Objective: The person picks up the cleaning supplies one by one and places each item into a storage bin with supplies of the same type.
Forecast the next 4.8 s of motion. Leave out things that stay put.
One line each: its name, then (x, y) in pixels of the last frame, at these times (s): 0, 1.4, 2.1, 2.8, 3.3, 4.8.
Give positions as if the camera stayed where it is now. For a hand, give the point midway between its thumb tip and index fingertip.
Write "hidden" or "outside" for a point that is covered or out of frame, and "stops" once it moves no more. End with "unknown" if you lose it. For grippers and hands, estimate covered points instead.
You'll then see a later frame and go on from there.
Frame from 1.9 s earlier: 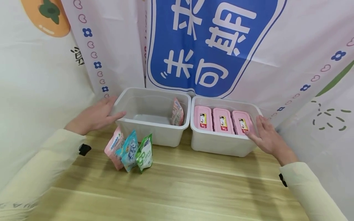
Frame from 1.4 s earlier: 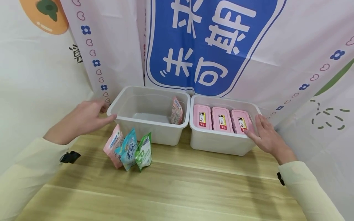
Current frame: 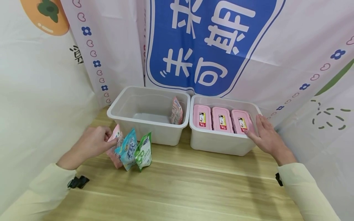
pink detergent pouch: (114, 147) (112, 143) (112, 136) (108, 130) (104, 123) (116, 92)
left hand: (110, 141) (106, 139) (106, 128) (100, 120) (96, 112) (109, 79)

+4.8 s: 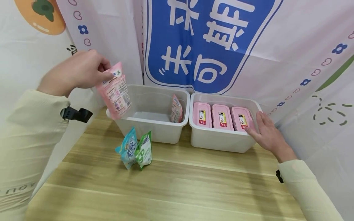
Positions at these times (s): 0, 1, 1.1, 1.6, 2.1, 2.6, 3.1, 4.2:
pink detergent pouch: (114, 91) (121, 88) (121, 89) (124, 94) (126, 99) (127, 102) (128, 104) (129, 107)
left hand: (106, 79) (114, 76) (115, 77) (118, 83) (121, 89) (122, 94) (124, 98) (124, 104)

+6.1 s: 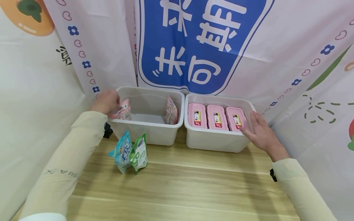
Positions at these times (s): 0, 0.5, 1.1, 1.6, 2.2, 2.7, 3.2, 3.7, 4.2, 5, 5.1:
left hand: (117, 107) (113, 107) (114, 117) (115, 131) (116, 143) (115, 148) (116, 149) (114, 148) (114, 147) (114, 144) (115, 143)

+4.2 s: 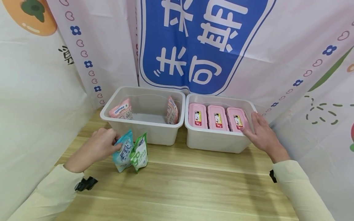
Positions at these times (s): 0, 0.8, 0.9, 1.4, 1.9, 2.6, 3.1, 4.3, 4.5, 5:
blue detergent pouch: (123, 151) (123, 149) (123, 148) (123, 145) (125, 140) (125, 135) (124, 132) (123, 126) (121, 124) (120, 120)
left hand: (114, 146) (115, 143) (115, 142) (115, 139) (117, 134) (114, 129) (115, 125) (116, 116) (115, 114) (110, 110)

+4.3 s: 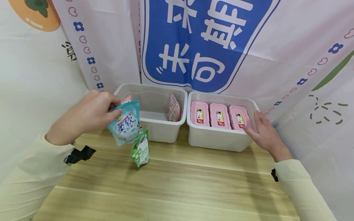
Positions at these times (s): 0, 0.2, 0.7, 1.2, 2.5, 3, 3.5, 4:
blue detergent pouch: (125, 122) (124, 121) (123, 117) (122, 109) (132, 91) (134, 93) (135, 95) (137, 100)
left hand: (118, 113) (117, 111) (113, 106) (111, 96) (123, 74) (126, 78) (128, 82) (130, 88)

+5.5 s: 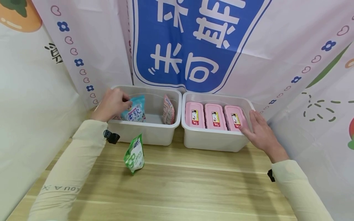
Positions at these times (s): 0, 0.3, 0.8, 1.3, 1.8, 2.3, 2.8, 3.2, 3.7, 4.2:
left hand: (127, 103) (128, 103) (126, 105) (126, 107) (124, 107) (121, 104) (117, 103) (116, 108) (119, 119) (126, 131)

